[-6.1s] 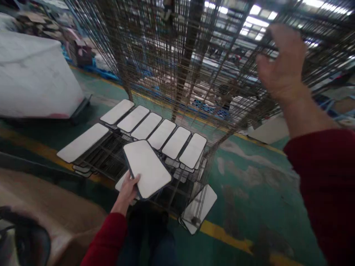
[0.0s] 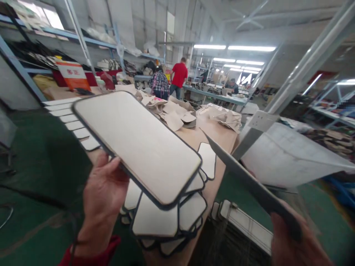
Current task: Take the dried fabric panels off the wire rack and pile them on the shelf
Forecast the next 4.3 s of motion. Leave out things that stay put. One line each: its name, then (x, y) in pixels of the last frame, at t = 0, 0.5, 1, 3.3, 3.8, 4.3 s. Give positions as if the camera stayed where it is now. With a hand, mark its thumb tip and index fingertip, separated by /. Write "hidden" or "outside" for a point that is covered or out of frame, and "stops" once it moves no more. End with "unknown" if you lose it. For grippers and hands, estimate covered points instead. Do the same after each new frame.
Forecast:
white fabric panel with dark edging: (139, 146) (25, 131) (157, 179) hidden (163, 194) (163, 194)
white fabric panel with dark edging: hidden hidden hidden outside outside (231, 190)
left hand: (124, 159)/(120, 146) outside (109, 170)/(117, 155) unknown

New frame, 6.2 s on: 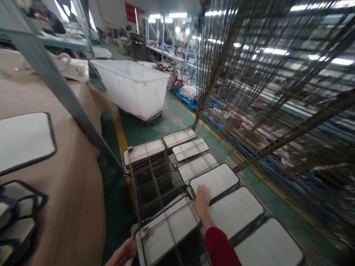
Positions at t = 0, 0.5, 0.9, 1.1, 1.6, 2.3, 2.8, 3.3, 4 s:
white fabric panel with dark edging: (214, 182) (215, 181) (167, 244) (157, 227) (149, 232) hidden hidden hidden hidden
white fabric panel with dark edging: (235, 213) (235, 213) (235, 213) (233, 211) (184, 250) hidden hidden hidden hidden
white fabric panel with dark edging: (267, 245) (267, 245) (267, 245) (267, 245) hidden hidden hidden hidden outside
right hand: (194, 201)/(201, 186) (204, 203)/(200, 191) outside (212, 243)/(217, 220) unknown

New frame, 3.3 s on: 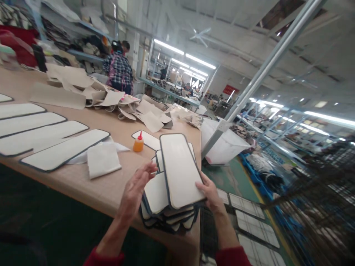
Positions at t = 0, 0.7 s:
left hand: (146, 173)/(152, 164) outside
right hand: (197, 182)/(198, 170) outside

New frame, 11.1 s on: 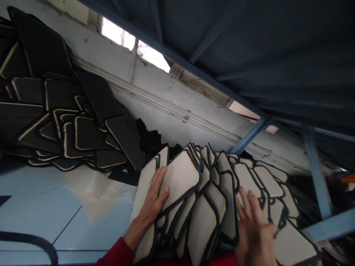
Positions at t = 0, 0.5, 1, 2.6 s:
stack of white fabric panels: (189, 207) (184, 205) (183, 205) (181, 205)
left hand: (167, 186)/(165, 169) (151, 178)/(154, 166) (152, 183)/(153, 172) (182, 210)/(178, 182)
right hand: (265, 215)/(250, 192) (233, 222)/(262, 203) (227, 222)/(257, 205) (223, 209)/(231, 190)

